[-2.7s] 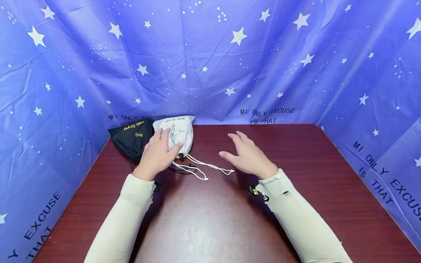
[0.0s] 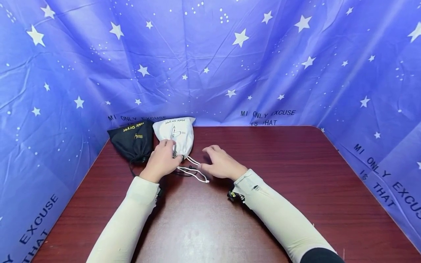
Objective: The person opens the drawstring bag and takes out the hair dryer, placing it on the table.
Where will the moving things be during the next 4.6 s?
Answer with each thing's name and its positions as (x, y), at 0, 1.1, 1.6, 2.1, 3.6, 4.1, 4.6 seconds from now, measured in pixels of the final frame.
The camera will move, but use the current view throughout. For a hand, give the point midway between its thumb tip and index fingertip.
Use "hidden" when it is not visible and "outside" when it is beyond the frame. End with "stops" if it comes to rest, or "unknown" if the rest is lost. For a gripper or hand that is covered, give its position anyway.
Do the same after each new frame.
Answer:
left hand: (182, 150) (178, 140) (178, 139) (178, 138) (182, 142) stops
right hand: (207, 158) (195, 148) (195, 144) (195, 143) (188, 142) stops

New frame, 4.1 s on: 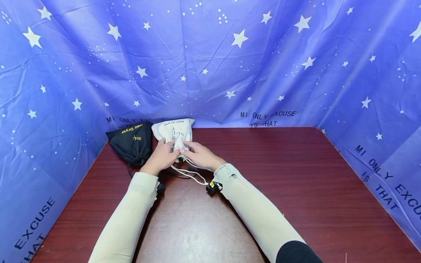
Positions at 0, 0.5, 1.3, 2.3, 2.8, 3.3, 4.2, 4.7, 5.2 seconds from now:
white drawstring hair dryer bag: (175, 136) (176, 137) (177, 137) (178, 139) (178, 139) (179, 139) (180, 140) stops
left hand: (181, 146) (182, 147) (184, 148) (185, 149) (185, 149) (186, 149) (188, 150) stops
right hand: (187, 145) (187, 146) (188, 147) (190, 149) (190, 150) (191, 151) (193, 152) stops

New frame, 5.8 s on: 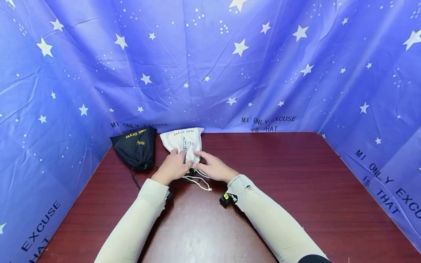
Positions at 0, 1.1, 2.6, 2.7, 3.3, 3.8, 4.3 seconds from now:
white drawstring hair dryer bag: (185, 146) (187, 147) (189, 148) (190, 148) (191, 149) stops
left hand: (194, 157) (196, 158) (199, 159) (199, 159) (200, 160) stops
right hand: (198, 158) (200, 160) (203, 161) (204, 161) (204, 162) stops

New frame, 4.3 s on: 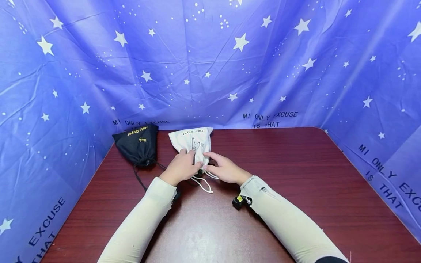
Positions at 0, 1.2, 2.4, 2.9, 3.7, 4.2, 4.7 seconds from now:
white drawstring hair dryer bag: (195, 147) (197, 148) (199, 149) (200, 151) (204, 152) (207, 153) (207, 154)
left hand: (203, 157) (206, 159) (209, 163) (211, 164) (215, 165) (217, 166) (207, 160)
right hand: (208, 160) (211, 161) (214, 162) (216, 163) (220, 164) (227, 158) (227, 156)

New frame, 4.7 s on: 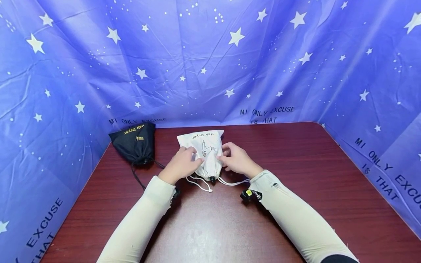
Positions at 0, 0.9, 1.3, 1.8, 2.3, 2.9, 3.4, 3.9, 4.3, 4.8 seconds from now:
left hand: (205, 157) (208, 159) (209, 162) (211, 163) (212, 163) (211, 164) (214, 165) (216, 167) (217, 171) (219, 172)
right hand: (225, 153) (230, 156) (231, 156) (235, 157) (235, 156) (235, 157) (232, 157) (230, 160) stops

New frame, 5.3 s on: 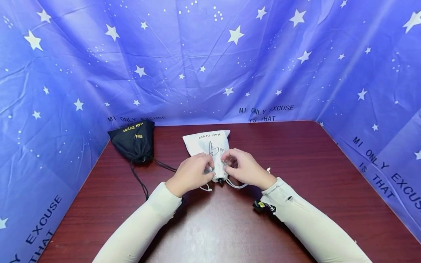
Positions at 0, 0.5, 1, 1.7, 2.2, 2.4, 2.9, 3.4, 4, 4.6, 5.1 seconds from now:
right hand: (229, 164) (230, 168) (230, 172) stops

